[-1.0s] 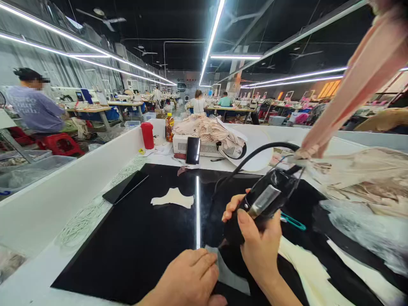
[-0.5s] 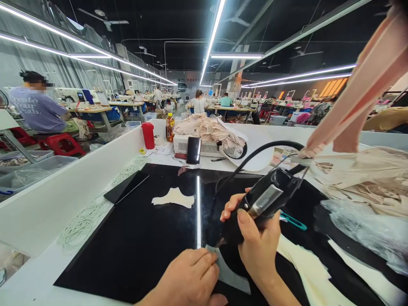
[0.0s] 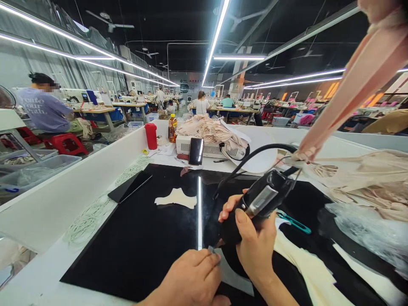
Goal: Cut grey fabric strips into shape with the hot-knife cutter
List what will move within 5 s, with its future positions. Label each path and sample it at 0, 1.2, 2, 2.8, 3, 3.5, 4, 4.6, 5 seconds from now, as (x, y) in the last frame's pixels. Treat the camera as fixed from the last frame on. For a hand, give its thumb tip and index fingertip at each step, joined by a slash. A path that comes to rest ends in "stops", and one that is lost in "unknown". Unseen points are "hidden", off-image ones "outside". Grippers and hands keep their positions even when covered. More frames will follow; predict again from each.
black hot-knife cutter: (256, 204) (327, 234) (335, 243) (338, 254) (338, 253) (309, 233) (252, 222) (232, 221) (232, 225)
grey fabric piece: (226, 270) (223, 267) (232, 272) (214, 253) (214, 253) (225, 269) (202, 271) (197, 277) (194, 281)
left hand: (235, 302)/(220, 272) (232, 303)/(231, 277) outside/(238, 280) outside/(252, 287) outside/(251, 288) (225, 302)/(232, 280) (187, 283)/(191, 275) (186, 282)/(187, 281) (181, 294)/(187, 282)
right hand: (234, 204)/(243, 199) (287, 237)/(292, 222) (298, 244)/(304, 228) (299, 255)/(304, 240) (295, 252)/(301, 235) (276, 243)/(283, 213) (217, 232)/(226, 211) (201, 229)/(211, 212) (201, 234)/(210, 216)

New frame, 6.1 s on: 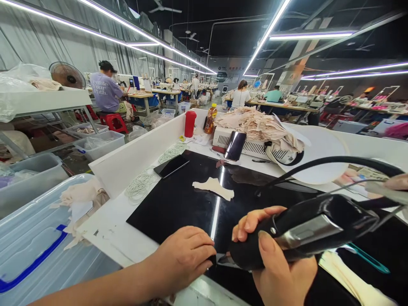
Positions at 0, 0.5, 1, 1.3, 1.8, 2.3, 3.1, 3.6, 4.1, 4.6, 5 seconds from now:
black hot-knife cutter: (305, 231) (354, 222) (334, 219) (331, 222) (325, 228) (309, 228) (360, 232) (343, 234) (351, 245) (377, 276) (392, 273)
grey fabric piece: (223, 260) (245, 260) (248, 260) (246, 259) (241, 261) (234, 259) (236, 248) (235, 256) (236, 257) (236, 258) (242, 251)
left hand: (214, 262)/(219, 258) (223, 255)/(235, 249) (237, 276)/(248, 246) (236, 284)/(250, 246) (228, 291)/(251, 248) (229, 292)/(250, 244) (232, 247)/(238, 233) (241, 297)/(248, 252) (241, 299)/(254, 248) (240, 293)/(248, 254) (237, 262)/(247, 246)
right hand: (256, 224)/(265, 214) (300, 210)/(314, 203) (287, 212)/(297, 202) (281, 211)/(293, 204) (276, 221)/(286, 208) (266, 225)/(273, 211) (304, 219)/(318, 212) (294, 221)/(307, 213) (294, 231)/(305, 221) (307, 259)/(312, 239) (321, 254)/(327, 238)

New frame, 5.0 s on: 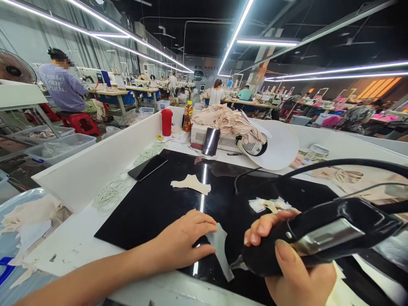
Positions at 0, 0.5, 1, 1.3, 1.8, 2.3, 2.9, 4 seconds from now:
black hot-knife cutter: (321, 237) (314, 217) (305, 224) (304, 223) (304, 224) (298, 215) (289, 220) (306, 216)
left hand: (215, 253)/(223, 236) (211, 251)/(215, 254) (212, 255)/(217, 250) (211, 254)/(217, 250) (211, 255)/(218, 250) (212, 260)/(222, 252) (216, 270)/(223, 253) (217, 279)/(226, 254)
right hand: (274, 232)/(280, 217) (270, 213)/(282, 202) (262, 222)/(270, 207) (261, 219)/(270, 206) (259, 219)/(269, 209) (258, 212)/(269, 200) (251, 219)/(261, 205) (271, 209)/(285, 203)

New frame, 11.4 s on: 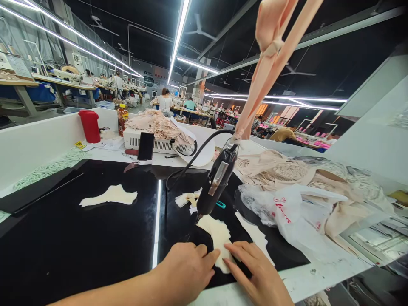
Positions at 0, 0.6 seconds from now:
right hand: (229, 259)/(224, 249) (230, 251)/(224, 260)

